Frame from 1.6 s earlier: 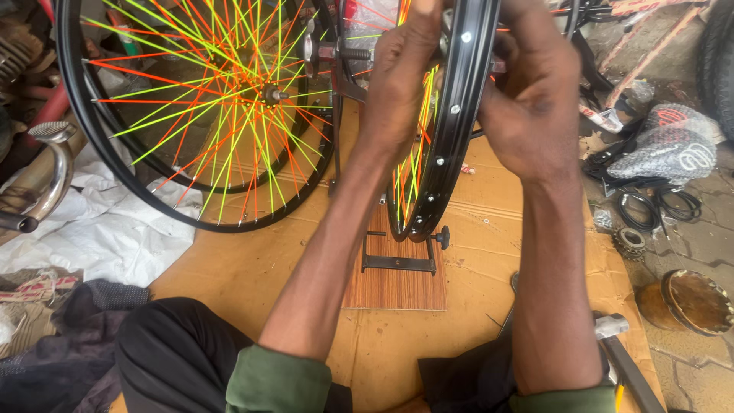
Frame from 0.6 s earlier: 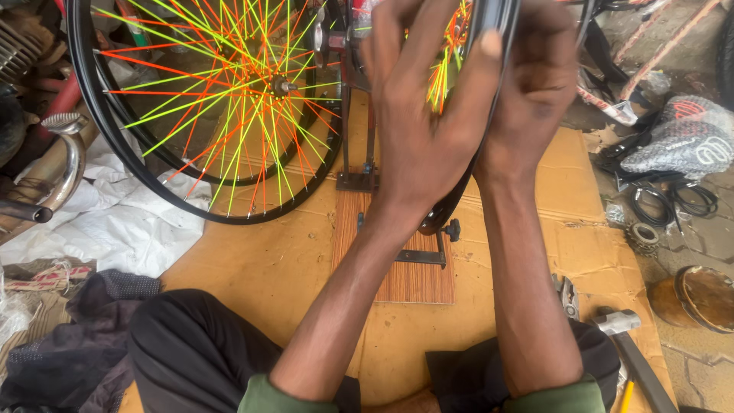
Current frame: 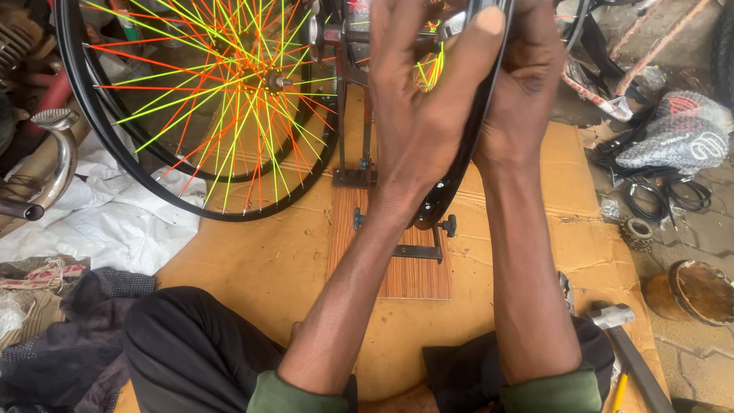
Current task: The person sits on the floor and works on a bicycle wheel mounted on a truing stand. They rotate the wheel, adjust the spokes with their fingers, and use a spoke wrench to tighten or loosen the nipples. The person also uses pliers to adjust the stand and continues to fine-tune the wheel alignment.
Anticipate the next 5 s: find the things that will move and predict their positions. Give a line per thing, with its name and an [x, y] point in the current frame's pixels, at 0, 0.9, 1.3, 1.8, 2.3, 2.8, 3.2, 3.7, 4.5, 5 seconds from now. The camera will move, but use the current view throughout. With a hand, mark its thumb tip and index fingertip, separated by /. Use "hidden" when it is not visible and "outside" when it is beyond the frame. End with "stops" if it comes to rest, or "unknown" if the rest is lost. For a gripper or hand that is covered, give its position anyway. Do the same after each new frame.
black bicycle wheel with neon yellow and orange spokes: [459, 80] [455, 100] [455, 100] [452, 97] [450, 82] [453, 78] [449, 81] [454, 91] [452, 97] [447, 91]
small round silver spoke wrench: [454, 25] [456, 41] [454, 32] [452, 22] [450, 13] [456, 17] [460, 21] hidden hidden [451, 21]
left hand: [474, 28]/[462, 5] [427, 10]/[477, 25] [456, 8]/[478, 61] [445, 2]/[486, 35] [451, 147]/[440, 100] [483, 35]/outside [482, 26]/outside outside/[489, 14] [444, 13]/[478, 58] [451, 160]/[442, 132]
right hand: [460, 38]/[477, 14] [431, 58]/[471, 3] [462, 66]/[471, 29] [455, 59]/[460, 28] [453, 21]/[470, 4] [468, 36]/[465, 49] [464, 45]/outside [457, 52]/outside [452, 70]/[460, 24] [447, 47]/[473, 4]

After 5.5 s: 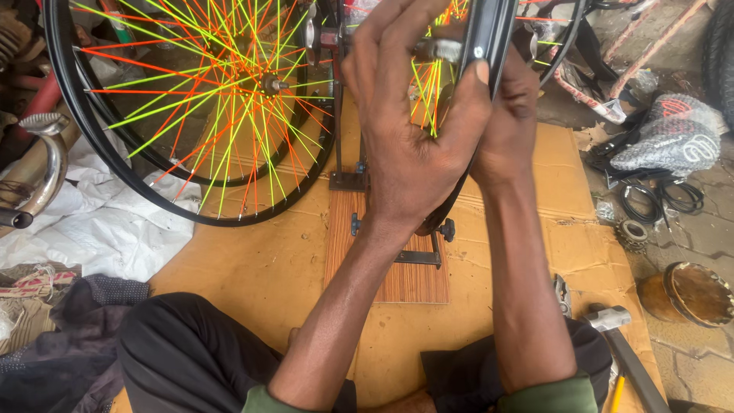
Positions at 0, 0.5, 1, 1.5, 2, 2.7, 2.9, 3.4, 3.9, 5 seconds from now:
black bicycle wheel with neon yellow and orange spokes: [445, 92] [442, 97] [451, 107] [453, 108] [452, 108] [445, 99] [447, 99] [442, 91] [451, 109] [446, 106]
small round silver spoke wrench: [447, 49] [451, 52] [448, 76] [453, 71] [450, 68] [454, 45] [452, 22] [455, 25] [459, 29] [452, 46]
left hand: [477, 79]/[438, 18] [472, 81]/[437, 38] [412, 38]/[467, 84] [429, 47]/[473, 38] [433, 37]/[466, 68] [426, 144]/[423, 115] [451, 159]/[444, 119] [482, 61]/[463, 17] [417, 36]/[465, 21] [431, 31]/[477, 36]
right hand: [469, 59]/[456, 51] [467, 72]/[493, 44] [431, 95]/[477, 53] [430, 85]/[470, 56] [431, 81]/[479, 62] [432, 65]/[460, 34] [456, 39]/[472, 8] [472, 69]/[484, 25] [450, 51]/[478, 30] [446, 72]/[486, 57]

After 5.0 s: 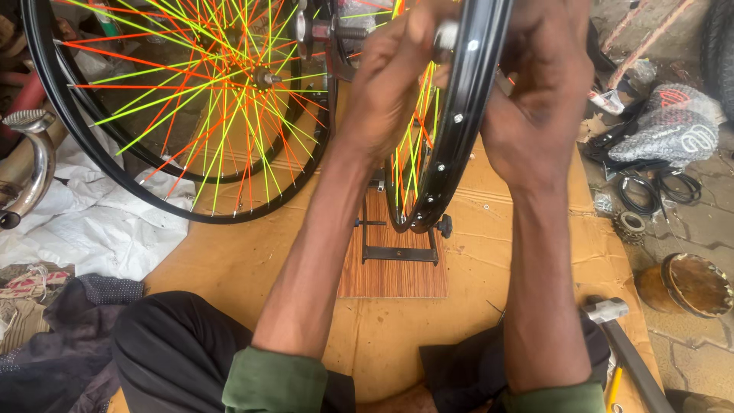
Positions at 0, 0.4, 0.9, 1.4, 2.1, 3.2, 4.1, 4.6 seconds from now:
black bicycle wheel with neon yellow and orange spokes: [443, 98] [439, 94] [436, 92] [447, 96] [446, 100] [438, 97] [437, 80] [436, 78]
small round silver spoke wrench: [447, 36] [450, 39] [452, 43] [451, 21] [447, 47] [445, 45] [452, 23] [452, 12]
left hand: [426, 20]/[474, 25] [409, 162]/[399, 122] [474, 75]/[438, 18] [435, 17]/[475, 34] [402, 18]/[465, 46] [384, 85]/[403, 79] [481, 33]/outside [465, 42]/[447, 12]
right hand: [442, 62]/[482, 46] [464, 86]/[499, 58] [485, 41]/[468, 37] [467, 52]/[480, 12] [431, 63]/[470, 21] [430, 69]/[464, 23] [485, 40]/[478, 27] [455, 21]/[471, 7]

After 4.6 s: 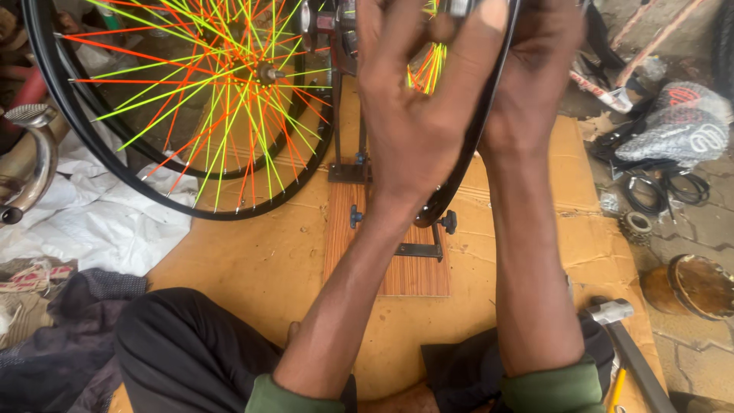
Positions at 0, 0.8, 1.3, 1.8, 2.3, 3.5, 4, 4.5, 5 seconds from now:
black bicycle wheel with neon yellow and orange spokes: [443, 75] [448, 97] [446, 96] [452, 102] [446, 93] [453, 100] [453, 93] [450, 100] [437, 130]
small round silver spoke wrench: [460, 7] [460, 21] [454, 29] [460, 22] [502, 99] hidden hidden hidden [480, 155]
left hand: [473, 38]/[455, 7] outside/[478, 30] [409, 14]/[459, 18] [443, 15]/[462, 55] [450, 174]/[436, 113] [454, 20]/[470, 71] [444, 26]/[488, 19] [446, 15]/[480, 59] [474, 90]/[461, 52]
right hand: [463, 17]/[480, 2] [458, 70]/[482, 10] [445, 49]/[482, 15] [472, 45]/[483, 42] [474, 113]/[510, 71] [458, 91]/[481, 47] [453, 90]/[471, 38] [465, 80]/[481, 67] [468, 171]/[482, 163]

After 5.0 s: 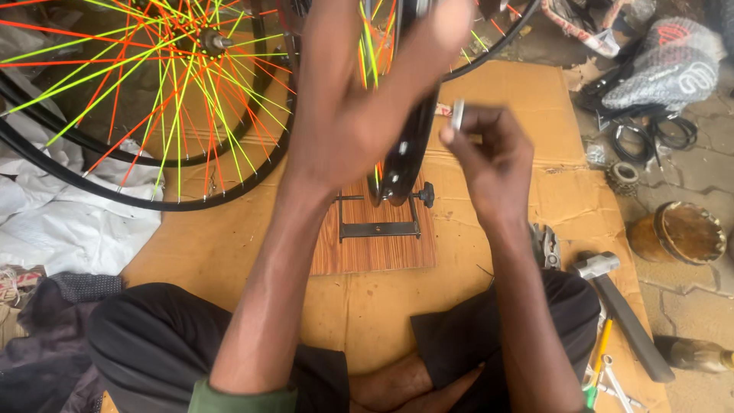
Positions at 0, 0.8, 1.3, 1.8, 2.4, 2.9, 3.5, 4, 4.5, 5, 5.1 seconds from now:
black bicycle wheel with neon yellow and orange spokes: [399, 92] [396, 108] [394, 104] [394, 104] [394, 106] [394, 106] [394, 104] [390, 104] [392, 78] [396, 65] [398, 65]
small round silver spoke wrench: [458, 116] [442, 207] [462, 181] [471, 180] [451, 203] [434, 204] hidden hidden [405, 234] stops
left hand: [435, 41]/outside [378, 181]/[353, 165] [382, 182]/[360, 166] [385, 183]/[362, 168] [383, 186]/[364, 166] [395, 182]/[369, 173] [396, 180]/[372, 177] [377, 201]/[370, 199] [372, 208]/[369, 198] [371, 208]/[368, 202] [370, 210]/[370, 205]
right hand: [446, 134]/[461, 124] [448, 203]/[439, 212] [452, 187]/[447, 192] [462, 191]/[455, 194] [446, 201]/[440, 212] [430, 205]/[424, 214] [423, 208]/[419, 220] [412, 225]/[413, 222] [397, 241]/[405, 224] [424, 211]/[424, 207] [454, 168]/[451, 166]

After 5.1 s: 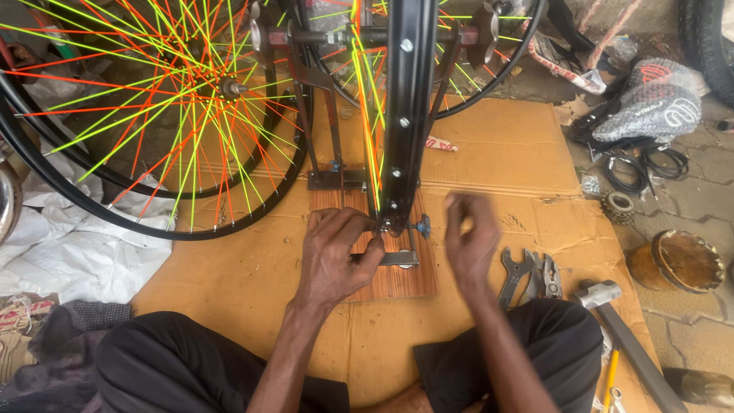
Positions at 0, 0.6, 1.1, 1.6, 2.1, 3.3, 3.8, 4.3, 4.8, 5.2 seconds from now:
black bicycle wheel with neon yellow and orange spokes: [397, 106] [414, 92] [414, 100] [409, 120] [387, 167] [346, 164] [346, 155] [345, 162] [350, 145] [350, 145]
flat silver multi-hole spanner: hidden hidden hidden hidden hidden [575, 349] [571, 368] [568, 384] [566, 348] [455, 334]
left hand: [372, 239]/[371, 234] [377, 239]/[377, 230] [378, 239]/[377, 230] [375, 242]/[374, 234] [371, 241]/[365, 234] [352, 216]/[353, 214] [353, 216]/[351, 214] [353, 218]/[355, 215] [357, 223]/[319, 203] [461, 332]/[461, 320]
right hand: [452, 198]/[450, 196] [436, 37]/[444, 47] [441, 41]/[452, 46] [440, 135]/[441, 94] [630, 318]/[627, 314] [523, 348]/[538, 329] [542, 326]/[554, 302] [514, 317]/[529, 311] [563, 381]/[556, 378] [556, 358]/[536, 335]

